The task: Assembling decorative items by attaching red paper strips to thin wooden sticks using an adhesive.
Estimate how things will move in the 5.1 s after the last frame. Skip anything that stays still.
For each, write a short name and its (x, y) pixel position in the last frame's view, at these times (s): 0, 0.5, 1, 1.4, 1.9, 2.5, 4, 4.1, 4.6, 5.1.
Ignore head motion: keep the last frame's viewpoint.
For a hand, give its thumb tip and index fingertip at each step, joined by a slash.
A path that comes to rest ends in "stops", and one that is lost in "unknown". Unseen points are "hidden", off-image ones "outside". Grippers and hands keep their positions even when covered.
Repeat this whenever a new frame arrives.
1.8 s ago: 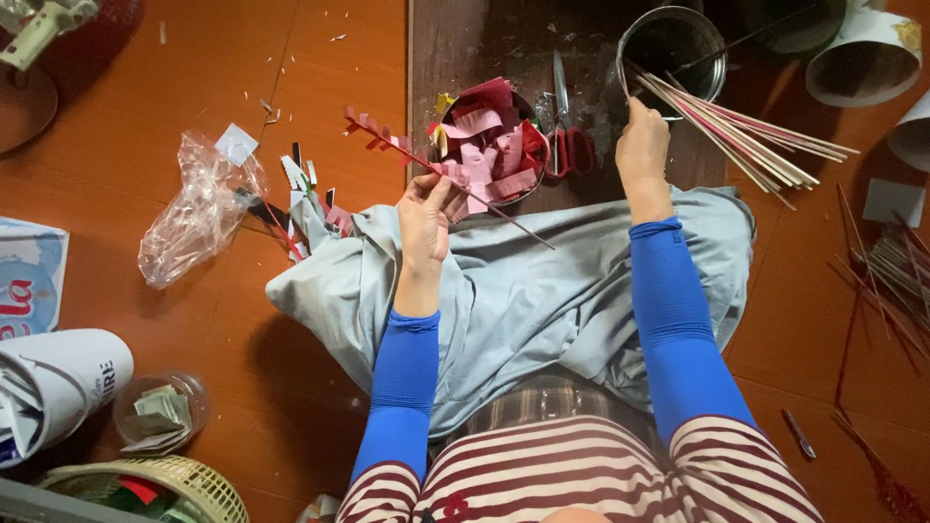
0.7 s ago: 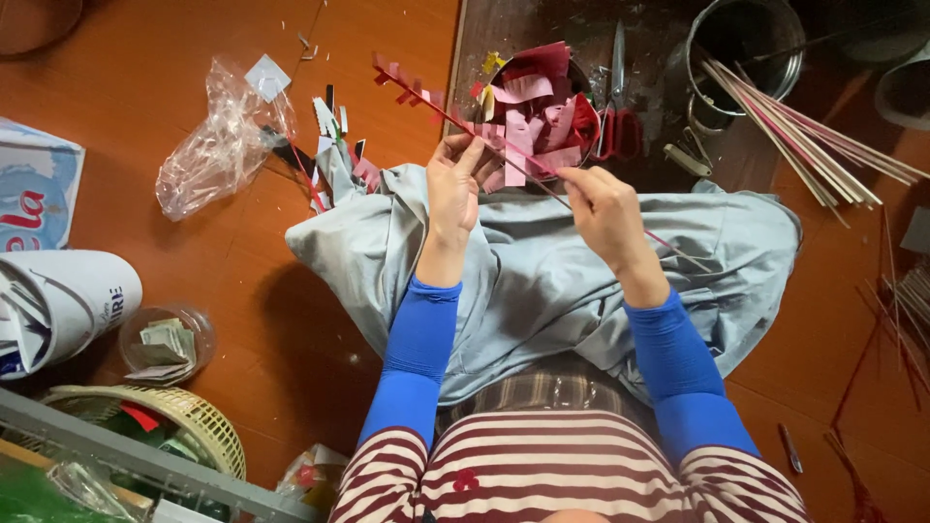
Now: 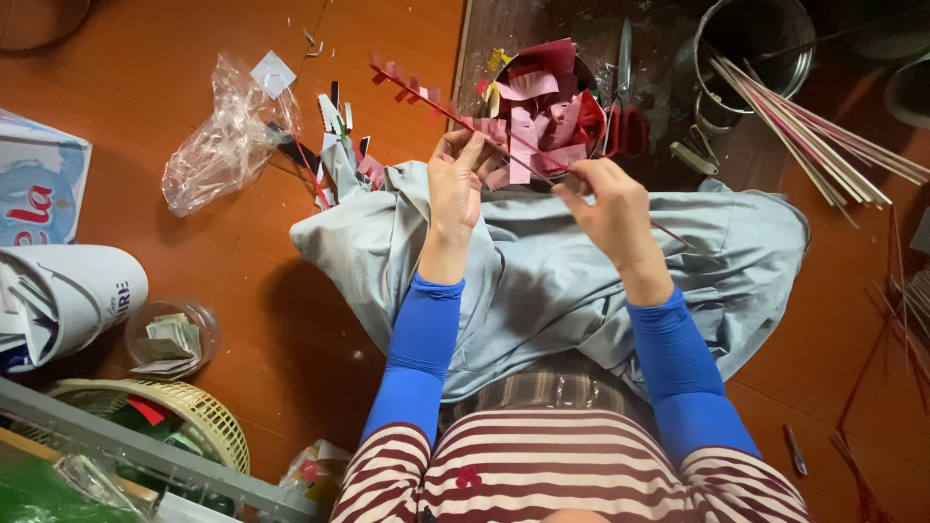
wooden stick wrapped in red paper fringe: (474, 134) (472, 130) (475, 130) (471, 130) (467, 132) (405, 104) stops
thin pink-tinted wooden stick: (603, 198) (586, 208) (577, 204) (574, 212) (569, 219) (589, 197) (577, 169) (592, 163) (586, 173) (580, 185)
red fringed paper strip: hidden hidden hidden hidden hidden hidden (528, 159) (524, 143) (466, 141) (500, 165)
left hand: (475, 135)/(471, 134) (476, 137)/(470, 129) (481, 139)/(470, 129) (476, 138)/(461, 128) (470, 141)/(454, 132) (419, 108)/(391, 93) (508, 153)/(505, 143) (485, 140)/(481, 131) (441, 127)/(437, 117) (469, 136)/(462, 130)
right hand: (559, 186)/(569, 170) (551, 193)/(543, 181) (543, 195)/(540, 182) (535, 204)/(537, 188) (533, 212)/(531, 195) (563, 189)/(567, 173) (552, 164)/(550, 154) (565, 151)/(564, 146) (577, 121)/(587, 92) (554, 178)/(550, 157)

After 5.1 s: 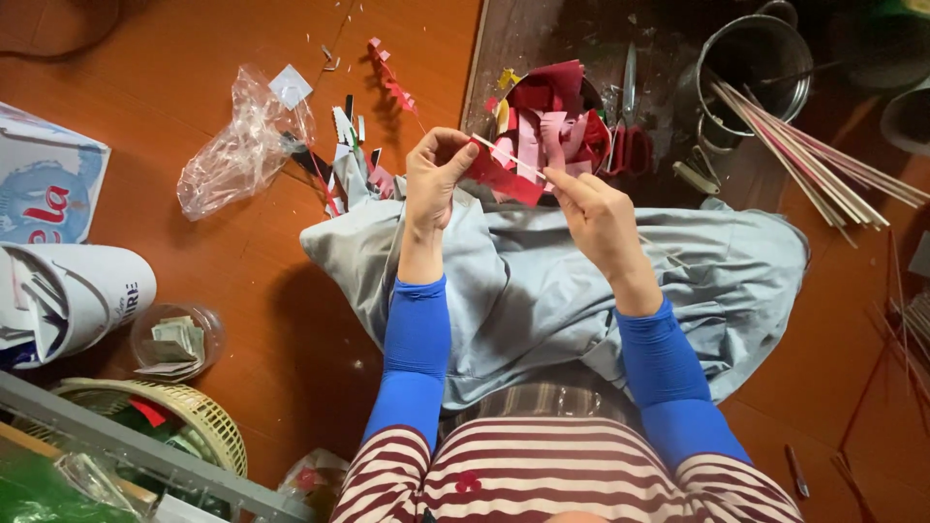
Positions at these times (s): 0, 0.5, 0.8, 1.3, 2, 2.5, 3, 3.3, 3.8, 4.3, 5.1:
thin pink-tinted wooden stick: (578, 196) (585, 205) (584, 209) (583, 209) (575, 213) (566, 202) (543, 191) (534, 175) (527, 173) (525, 169) (524, 159)
red fringed paper strip: (501, 176) (487, 152) (497, 163) (515, 176) (516, 173) (517, 179) (514, 173) (508, 160) (506, 144) (502, 124) (499, 112)
left hand: (472, 148)/(465, 141) (482, 155)/(475, 144) (483, 153)/(487, 146) (489, 158)/(491, 150) (505, 151)/(510, 147) (515, 159)/(515, 151) (519, 161)/(515, 150) (518, 161)/(514, 152) (531, 174)/(527, 166) (532, 169)/(525, 169) (508, 162)/(514, 152)
right hand: (553, 189)/(549, 169) (561, 199)/(553, 179) (561, 201)/(553, 181) (553, 205)/(552, 175) (550, 199)/(552, 183) (553, 197)/(557, 189) (549, 198)/(554, 195) (550, 197)/(552, 193) (547, 194)/(544, 190) (543, 193)/(540, 193) (545, 197)/(537, 174)

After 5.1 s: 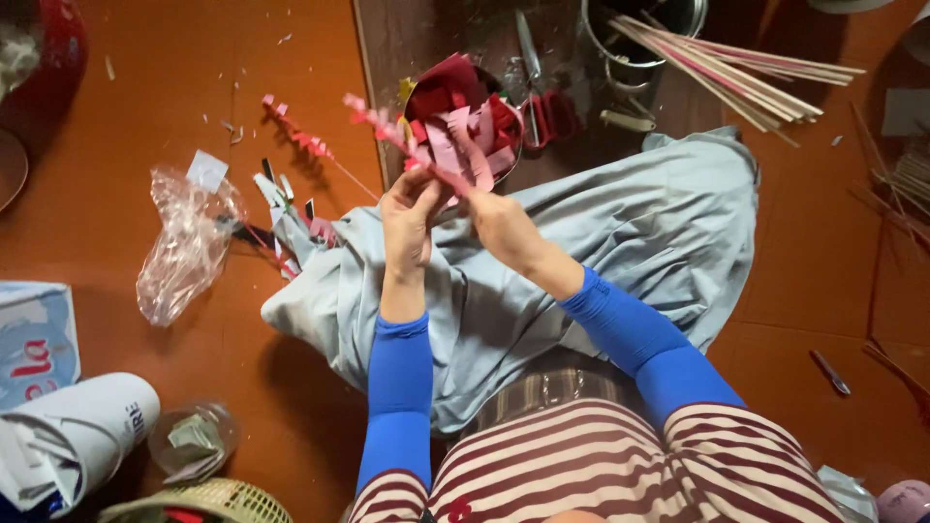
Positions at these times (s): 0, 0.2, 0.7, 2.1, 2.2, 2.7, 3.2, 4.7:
thin pink-tinted wooden stick: (440, 176) (444, 188) (440, 186) (426, 168) (423, 169) (422, 169) (416, 164) (354, 188)
red fringed paper strip: (400, 139) (389, 147) (384, 151) (359, 157) (358, 157) (357, 155) (348, 139) (296, 165)
thin wooden stick: hidden hidden hidden (542, 200) (543, 203) (542, 203) (527, 206) (516, 182)
left hand: (427, 183)/(430, 171) (430, 185)/(425, 175) (423, 179)/(417, 171) (409, 169)/(408, 158) (408, 169)/(408, 157) (408, 170)/(408, 160) (404, 167)/(395, 159) (383, 173)/(372, 168)
right hand: (472, 205)/(457, 186) (500, 175)/(488, 169) (648, 33)/(647, 29) (499, 189)/(492, 182) (498, 189)/(492, 181) (493, 187)/(492, 171) (485, 210)/(479, 200) (477, 177)/(481, 171)

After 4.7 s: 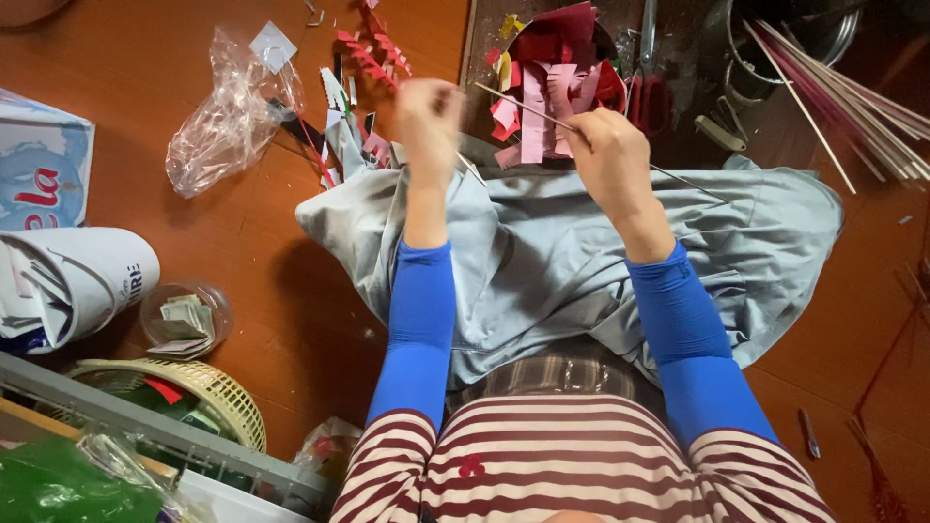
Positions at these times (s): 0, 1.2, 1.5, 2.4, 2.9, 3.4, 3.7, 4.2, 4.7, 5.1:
thin wooden stick: (603, 145) (605, 149) (592, 135) (614, 158) (619, 160) (607, 193) (605, 204) (602, 203) (590, 194) (586, 183)
red fringed paper strip: hidden (487, 84) (404, 58) (476, 131) (481, 126) (495, 134) (516, 141) (527, 143) (531, 137) (542, 141)
left hand: (460, 99)/(451, 91) (441, 87)/(435, 77) (362, 90)/(359, 82) (465, 113)/(449, 106) (468, 111)/(469, 101) (490, 120)/(492, 115) (506, 114)/(508, 112) (525, 122)/(522, 112) (544, 142)/(543, 133) (554, 151)/(553, 141)
right hand: (564, 130)/(570, 124) (568, 136)/(569, 130) (565, 129)/(575, 105) (574, 144)/(566, 129) (573, 147)/(569, 130) (589, 190)/(583, 169) (584, 196)/(589, 185) (581, 188)/(586, 180) stops

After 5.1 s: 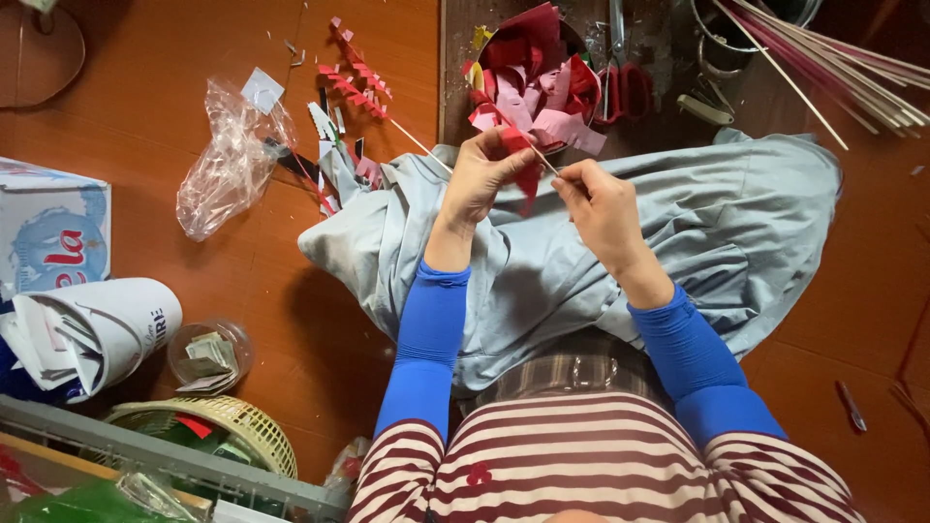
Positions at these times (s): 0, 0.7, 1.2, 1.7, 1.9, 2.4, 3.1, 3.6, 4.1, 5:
thin wooden stick: (562, 182) (552, 164) (545, 156) (532, 150) (528, 145) (514, 162) (499, 146) (487, 134) (477, 125) (472, 130)
red fringed paper strip: (514, 145) (513, 138) (510, 126) (495, 101) (492, 99) (453, 83) (443, 80) (424, 74) (412, 79) (408, 86)
thin wooden stick: hidden hidden hidden hidden hidden hidden hidden (686, 147) (598, 191) (591, 196)
left hand: (527, 154)/(526, 144) (539, 155)/(537, 152) (537, 151)/(533, 146) (533, 146)/(529, 140) (527, 140)/(523, 131) (482, 131)/(480, 124) (467, 124)/(463, 119) (465, 115)/(461, 112) stops
right hand: (555, 182)/(561, 180) (551, 180)/(560, 163) (551, 180)/(559, 165) (547, 178)/(552, 175) (541, 177)/(545, 172) (569, 145)/(563, 137) (737, 39)/(730, 37) (678, 145)/(663, 123) (572, 173)/(563, 157) (558, 192)/(565, 180)

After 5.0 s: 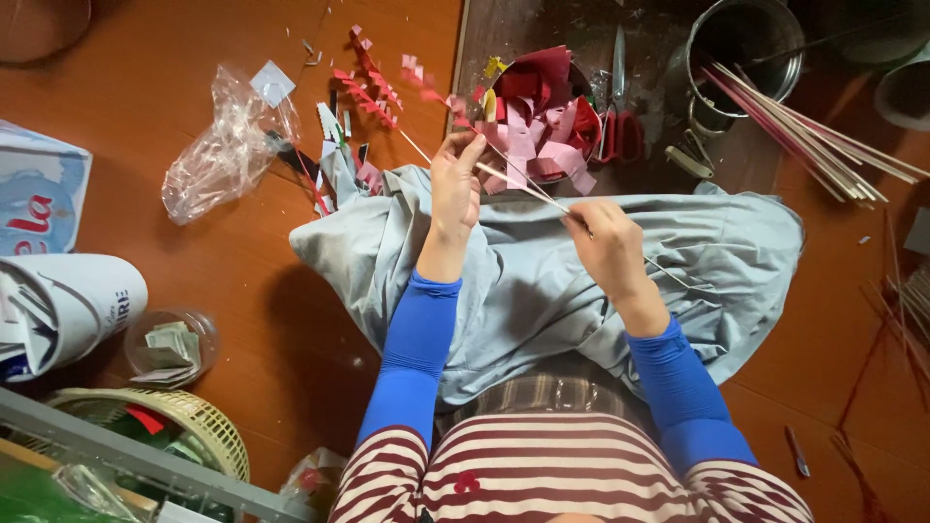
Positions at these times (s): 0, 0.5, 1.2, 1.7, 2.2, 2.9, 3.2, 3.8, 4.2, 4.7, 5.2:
thin wooden stick: (494, 150) (492, 150) (484, 152) (409, 134) (400, 132) (425, 151) stops
red fringed paper strip: (443, 99) (442, 103) (433, 108) (351, 77) (347, 85) (378, 99) (385, 103) stops
thin wooden stick: (596, 227) (584, 228) (581, 235) (585, 163) (612, 197) (578, 218) (561, 229) (549, 234) (583, 204) (583, 204) (592, 200)
red fringed paper strip: hidden hidden hidden (589, 127) (607, 133) (546, 191) (516, 181) (501, 173) (489, 151) (488, 153) (501, 157)
left hand: (477, 137)/(476, 134) (483, 138)/(466, 122) (463, 133)/(442, 118) (395, 109)/(367, 102) (385, 111)/(355, 107) (390, 112)/(390, 105) (486, 132)/(529, 155) (487, 135)/(478, 109) (476, 132)/(479, 127) (481, 134)/(475, 128) (489, 141)/(487, 136)
right hand: (565, 219)/(574, 209) (564, 226)/(565, 214) (559, 233)/(560, 218) (569, 162)/(576, 150) (581, 163)/(583, 172) (544, 206)/(546, 196) (526, 230)/(522, 218) (530, 239)/(523, 228) (565, 191)/(557, 167) (565, 196)/(558, 174) (544, 196)/(538, 159)

